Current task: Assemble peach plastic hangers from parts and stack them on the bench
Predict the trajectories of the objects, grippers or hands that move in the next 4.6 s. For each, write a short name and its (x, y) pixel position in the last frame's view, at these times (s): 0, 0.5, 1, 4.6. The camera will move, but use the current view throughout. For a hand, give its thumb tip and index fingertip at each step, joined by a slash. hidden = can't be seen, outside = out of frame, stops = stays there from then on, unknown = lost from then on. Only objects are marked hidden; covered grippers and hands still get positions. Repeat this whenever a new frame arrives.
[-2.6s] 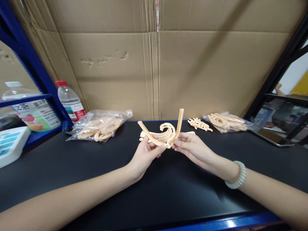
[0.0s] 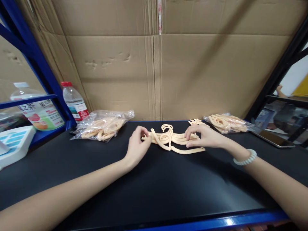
peach plastic hanger: (170, 148) (170, 146) (171, 140) (169, 132)
left hand: (150, 137)/(149, 136) (162, 154)/(166, 153) (160, 149)/(160, 144) (162, 150)/(164, 148)
right hand: (186, 147)/(189, 143) (183, 153)/(188, 152) (186, 142)/(176, 135) (184, 144)/(175, 137)

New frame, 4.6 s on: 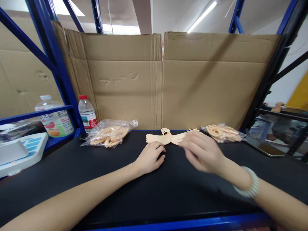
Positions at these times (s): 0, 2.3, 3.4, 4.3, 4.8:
left hand: (164, 156)/(166, 154) (168, 126)/(165, 116) (156, 148)/(160, 143) (155, 147)/(159, 143) (156, 145)/(158, 146)
right hand: (183, 150)/(175, 143) (170, 143)/(172, 131) (183, 140)/(178, 138) (195, 135)/(192, 135) (199, 125)/(197, 124)

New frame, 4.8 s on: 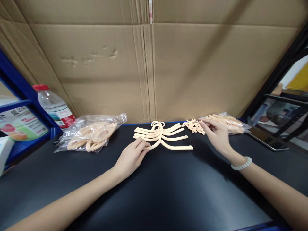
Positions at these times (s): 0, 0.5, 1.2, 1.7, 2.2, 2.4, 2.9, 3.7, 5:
peach plastic hanger: (160, 141) (156, 138) (156, 139) (155, 140) (156, 141) (157, 137) (158, 140) (162, 160) (158, 156)
small curved peach hanger end piece: hidden (188, 124) (188, 133) (191, 137) (191, 136) (193, 137) (191, 146) (201, 155) (200, 152)
left hand: (147, 149)/(150, 149) (144, 146)/(145, 146) (145, 146)/(145, 144) (145, 147)/(146, 145) (145, 147)/(146, 146) (146, 148)/(147, 146) (146, 151)/(149, 149) (146, 166)/(152, 160) (141, 150)/(140, 153)
right hand: (201, 122)/(197, 119) (191, 133)/(192, 131) (187, 141)/(188, 142) (185, 140)/(189, 144) (185, 142)/(191, 143) (184, 141)/(191, 142) (195, 128)/(193, 134) (194, 166)/(193, 162) (183, 141)/(185, 142)

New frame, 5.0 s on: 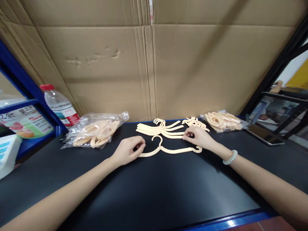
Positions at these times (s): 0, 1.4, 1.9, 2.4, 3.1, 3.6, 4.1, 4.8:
left hand: (144, 145)/(143, 148) (139, 138)/(140, 133) (143, 138)/(145, 136) (141, 137)/(142, 140) (140, 135)/(141, 136) stops
right hand: (183, 137)/(184, 138) (186, 134)/(190, 134) (188, 131)/(192, 132) (195, 123)/(196, 124) (197, 124)/(195, 126) (197, 125)/(195, 123) (203, 116)/(201, 116) (192, 127)/(190, 126)

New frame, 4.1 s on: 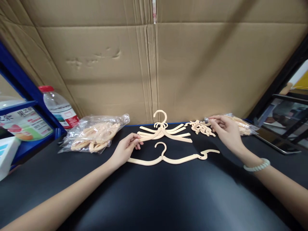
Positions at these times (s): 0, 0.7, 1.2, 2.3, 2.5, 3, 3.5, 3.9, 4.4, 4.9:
peach plastic hanger: (162, 132) (162, 132) (162, 133) (163, 138) (163, 138) (163, 136) (164, 133) (162, 134) (157, 159) (167, 169)
small curved peach hanger end piece: hidden (201, 120) (205, 131) (202, 132) (201, 133) (201, 133) (204, 132) (204, 131) (202, 142) (216, 165)
left hand: (141, 139)/(141, 140) (139, 139)/(140, 140) (140, 139)/(141, 139) (141, 141)/(141, 141) (141, 140)/(141, 141) (141, 140)/(141, 140) (142, 141)/(142, 141) (147, 151)/(148, 148) (132, 157)/(136, 160) (143, 175)/(144, 166)
right hand: (210, 120)/(207, 120) (197, 132)/(195, 131) (194, 137)/(195, 138) (192, 139)/(196, 141) (192, 140)/(195, 141) (192, 140)/(195, 143) (192, 139)/(197, 140) (193, 138)/(196, 139) (201, 141)/(200, 140) (201, 157)/(196, 148)

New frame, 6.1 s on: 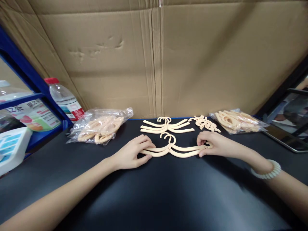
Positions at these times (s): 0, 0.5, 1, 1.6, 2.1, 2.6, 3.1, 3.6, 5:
small curved peach hanger end piece: (209, 146) (210, 146) (217, 145) stops
left hand: (149, 156)/(156, 151) (152, 155)/(154, 153) (152, 154)/(154, 152) (152, 153)/(155, 152) (152, 153)/(155, 152) (151, 152)/(155, 151) (145, 139)/(148, 139) (143, 138)/(147, 138) (147, 139)/(150, 140)
right hand: (197, 156)/(201, 149) (197, 154)/(201, 150) (187, 164)/(179, 146) (182, 170)/(170, 147) (185, 156)/(169, 149) (186, 156)/(173, 151) (194, 134)/(188, 130) (193, 131)/(189, 130) (198, 131)/(203, 132)

